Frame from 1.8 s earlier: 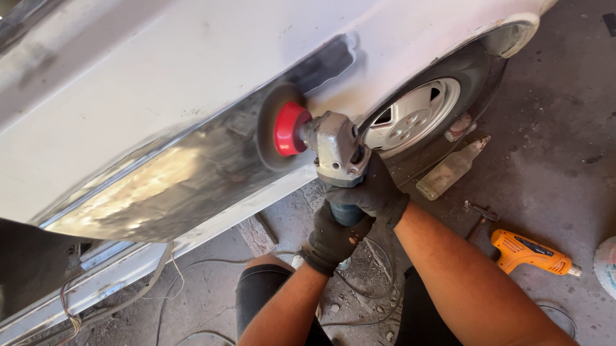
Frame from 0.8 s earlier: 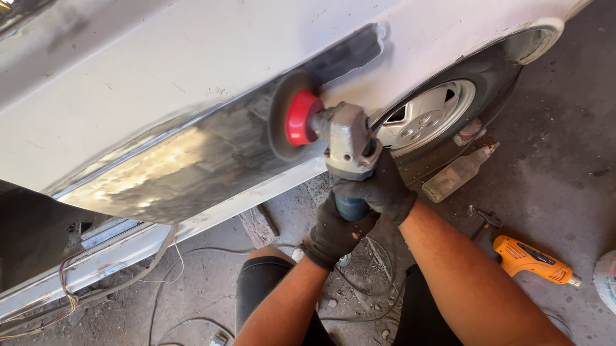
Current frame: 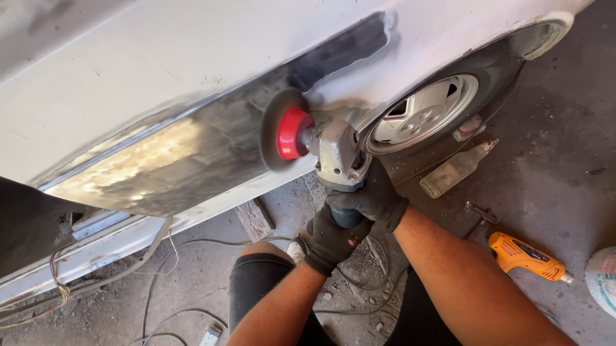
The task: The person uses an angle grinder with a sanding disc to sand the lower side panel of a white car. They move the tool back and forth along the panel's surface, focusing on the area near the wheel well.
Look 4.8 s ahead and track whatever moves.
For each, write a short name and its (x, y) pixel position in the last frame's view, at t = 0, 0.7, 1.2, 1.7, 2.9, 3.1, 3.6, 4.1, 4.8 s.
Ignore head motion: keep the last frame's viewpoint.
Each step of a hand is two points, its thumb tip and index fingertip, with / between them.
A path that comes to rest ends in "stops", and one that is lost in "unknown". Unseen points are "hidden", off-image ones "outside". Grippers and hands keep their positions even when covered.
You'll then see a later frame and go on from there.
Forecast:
angle grinder with red sanding disc: (335, 158) (349, 151) (356, 149) (360, 146) (374, 140) (376, 139) (382, 136) (389, 132) (398, 128)
left hand: (371, 203)/(352, 205) (375, 214)/(359, 194) (380, 212)/(363, 190) (382, 211)/(365, 191) (398, 200)/(376, 186) (398, 198)/(377, 185) (401, 185)/(381, 181) (409, 193)/(388, 183) (411, 194)/(388, 177)
right hand: (328, 201)/(333, 162) (340, 194)/(341, 160) (334, 196)/(348, 149) (349, 189)/(350, 155) (360, 179)/(367, 146) (363, 179)/(370, 145) (368, 176)/(377, 139) (375, 173)/(384, 134) (383, 166)/(394, 123)

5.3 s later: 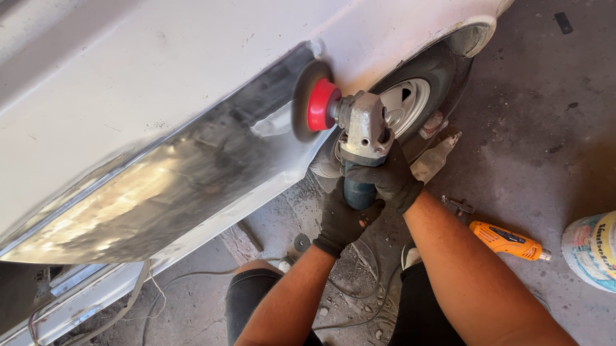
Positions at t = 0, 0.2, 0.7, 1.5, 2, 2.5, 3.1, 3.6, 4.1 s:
angle grinder with red sanding disc: (360, 133) (357, 134) (312, 169) (309, 174) (314, 171) (320, 169) (326, 163) (332, 159) (338, 155)
left hand: (379, 203)/(358, 182) (374, 189)/(356, 185) (343, 223)/(324, 214) (338, 224)/(321, 215) (342, 218)/(326, 213) (353, 215)/(333, 209) (353, 218)/(335, 211) (356, 216)/(338, 209) (360, 213)/(342, 202)
right hand: (347, 175)/(347, 144) (344, 178)/(347, 145) (306, 211)/(308, 173) (304, 223)/(306, 179) (307, 219)/(310, 174) (311, 215)/(314, 169) (314, 208)/(319, 162) (318, 205)/(324, 158) (323, 202)/(330, 154)

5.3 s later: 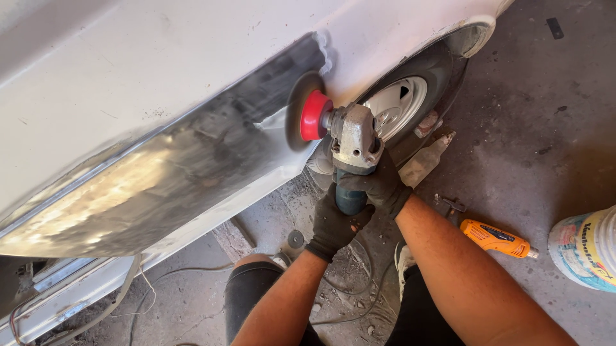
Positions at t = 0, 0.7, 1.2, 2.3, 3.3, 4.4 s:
angle grinder with red sanding disc: (352, 142) (356, 138) (363, 132) (350, 133) (349, 136) (348, 122)
left hand: (362, 193)/(352, 186) (378, 195)/(358, 190) (379, 196)/(358, 185) (371, 198)/(354, 183) (373, 208)/(353, 190) (370, 219)/(353, 197)
right hand: (330, 189)/(340, 139) (331, 186)/(345, 133) (335, 181)/(350, 128) (325, 179)/(344, 122) (321, 180)/(338, 135) (323, 161)/(335, 143)

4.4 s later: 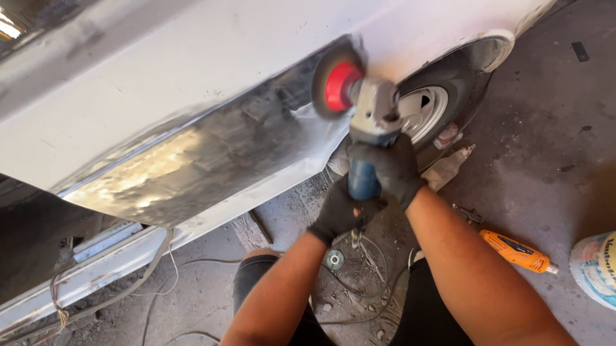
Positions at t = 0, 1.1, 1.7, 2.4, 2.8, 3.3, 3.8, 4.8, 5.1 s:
angle grinder with red sanding disc: (370, 117) (328, 167) (333, 165) (340, 163) (346, 162) (350, 158) (356, 155) (368, 149) (373, 146)
left hand: (386, 207)/(370, 188) (352, 222)/(332, 204) (349, 214)/(333, 203) (356, 212)/(340, 199) (359, 207)/(346, 195) (363, 204)/(350, 192) (368, 203)/(353, 190) (379, 200)/(363, 187) (382, 198)/(366, 185)
right hand: (346, 148)/(357, 134) (313, 195)/(330, 162) (318, 192)/(335, 159) (325, 190)/(342, 158) (330, 187)/(347, 155) (335, 185)/(351, 153) (339, 183)/(355, 150) (349, 179)/(366, 146) (352, 177)/(369, 144)

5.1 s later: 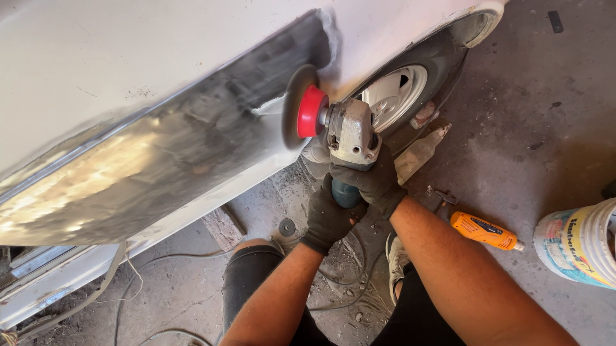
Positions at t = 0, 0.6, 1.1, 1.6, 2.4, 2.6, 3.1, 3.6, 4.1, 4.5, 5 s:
angle grinder with red sanding disc: (350, 137) (364, 129) (340, 143) (312, 162) (309, 163) (310, 163) (317, 160) (324, 157) (331, 153) (338, 149) (347, 142)
left hand: (362, 196)/(344, 181) (371, 194)/(353, 173) (349, 201)/(331, 182) (327, 212)/(311, 198) (325, 211)/(309, 199) (326, 211)/(310, 198) (332, 211)/(317, 197) (338, 208)/(322, 195) (341, 203)/(326, 189) (345, 204)/(330, 190) (353, 202)/(337, 185)
right hand: (328, 173)/(346, 134) (336, 170)/(354, 131) (317, 183)/(334, 143) (296, 194)/(311, 154) (295, 195)/(309, 154) (296, 195)/(310, 153) (301, 194)/(315, 152) (306, 191)/(321, 150) (311, 188)/(325, 146) (315, 186)/(330, 144) (322, 185)/(337, 144)

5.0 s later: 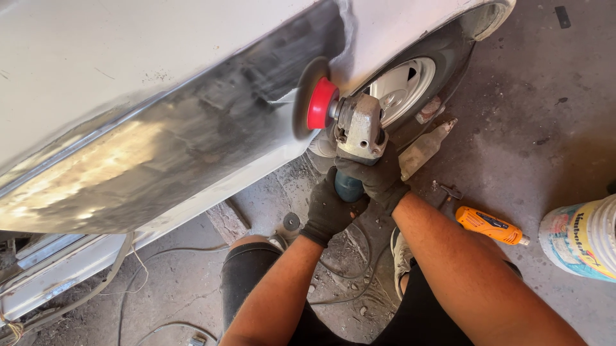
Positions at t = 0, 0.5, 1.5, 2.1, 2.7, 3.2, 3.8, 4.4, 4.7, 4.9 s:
angle grinder with red sanding disc: (358, 133) (365, 127) (341, 143) (313, 160) (322, 158) (329, 154) (347, 142) (356, 134) (338, 148) (330, 152)
left hand: (363, 193)/(347, 176) (370, 192)/(351, 170) (350, 198)/(334, 180) (330, 206)/(315, 196) (336, 205)/(322, 194) (339, 203)/(326, 191) (355, 199)/(337, 183) (362, 196)/(343, 175) (352, 201)/(332, 186) (348, 201)/(328, 187)
right hand: (332, 176)/(347, 135) (336, 174)/(352, 132) (318, 183)/(332, 139) (298, 196)/(309, 151) (305, 194)/(316, 150) (310, 192)/(322, 147) (324, 187)/(335, 142) (328, 185)/(340, 140) (317, 188)/(329, 143) (311, 192)/(323, 147)

